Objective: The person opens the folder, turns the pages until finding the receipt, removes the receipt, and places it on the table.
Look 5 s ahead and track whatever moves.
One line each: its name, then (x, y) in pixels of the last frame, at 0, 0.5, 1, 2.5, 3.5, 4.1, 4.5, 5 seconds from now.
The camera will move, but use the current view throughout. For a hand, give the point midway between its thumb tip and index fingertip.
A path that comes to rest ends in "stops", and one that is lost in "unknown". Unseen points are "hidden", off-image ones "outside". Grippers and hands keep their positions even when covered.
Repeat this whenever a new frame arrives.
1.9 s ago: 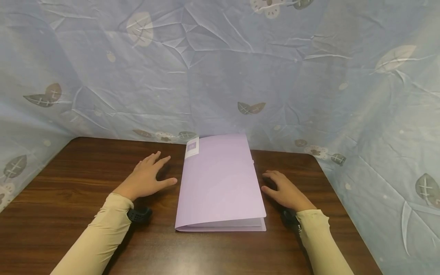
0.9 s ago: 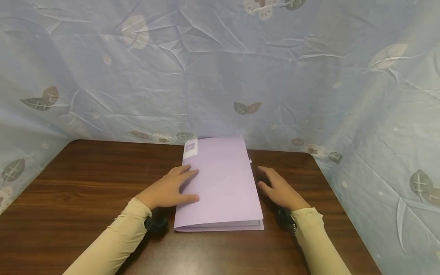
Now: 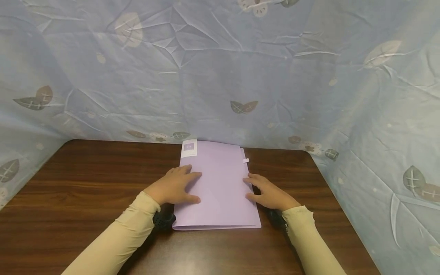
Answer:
left hand: (200, 186) (228, 209) (245, 217) (245, 215) (243, 217) (248, 214) (252, 218) (254, 221)

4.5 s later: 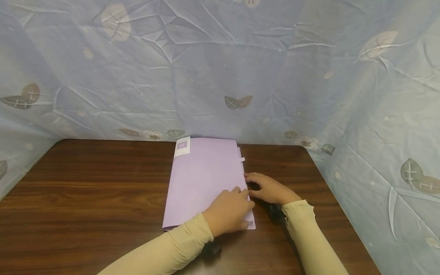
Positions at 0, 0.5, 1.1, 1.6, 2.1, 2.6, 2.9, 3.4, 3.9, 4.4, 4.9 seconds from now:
lavender folder: (208, 182) (208, 181) (208, 181) (207, 180) (207, 179) (208, 179) (207, 178) (205, 175) (202, 173) (198, 177) (191, 182)
left hand: (248, 215) (250, 218) (251, 212) (254, 210) (255, 206) (255, 206) (252, 203) (247, 200) (238, 192) (221, 186) (195, 175)

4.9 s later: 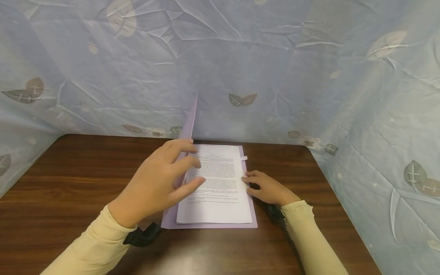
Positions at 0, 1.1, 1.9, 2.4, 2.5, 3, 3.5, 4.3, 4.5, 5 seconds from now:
lavender folder: (194, 180) (177, 180) (173, 180) (171, 181) (171, 181) (171, 182) (171, 182) (172, 183) (176, 184) (187, 186)
white printed page: (214, 183) (214, 183) (214, 183) (214, 183) (214, 183) (214, 183) (214, 183) (214, 182) (217, 182) (227, 185)
left hand: (199, 173) (131, 165) (113, 177) (114, 189) (116, 191) (136, 198) (154, 196) (170, 189) (176, 191) (185, 193)

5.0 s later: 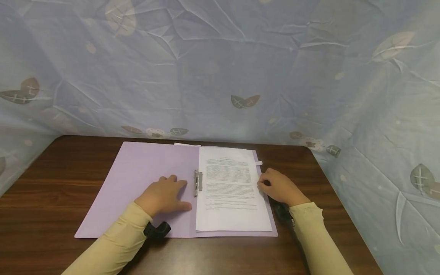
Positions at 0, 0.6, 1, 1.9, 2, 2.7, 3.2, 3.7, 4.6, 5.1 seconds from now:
right hand: (258, 186) (260, 185) (260, 185) (261, 182) (260, 177) (251, 155) (250, 155) (249, 155) (251, 152) (247, 157)

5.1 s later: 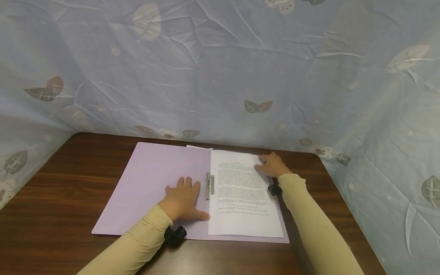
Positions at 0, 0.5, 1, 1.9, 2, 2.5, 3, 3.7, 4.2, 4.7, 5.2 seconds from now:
lavender folder: (202, 190) (202, 190) (202, 190) (202, 190) (202, 190) (202, 190) (203, 191) (213, 187) (217, 186) stops
white printed page: (242, 191) (242, 191) (241, 189) (242, 190) (242, 189) (243, 190) (243, 190) (252, 187) (257, 185) stops
left hand: (203, 201) (203, 201) (203, 201) (203, 201) (203, 201) (204, 199) (202, 199) (187, 185) (183, 184) stops
right hand: (257, 161) (262, 156) (262, 164) (268, 182) (268, 183) (270, 191) (269, 190) (276, 187) (280, 186) (282, 184) (283, 183)

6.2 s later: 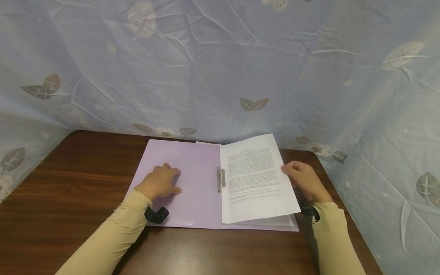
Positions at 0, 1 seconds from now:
white printed page: (254, 179) (246, 172)
right hand: (281, 170) (264, 151)

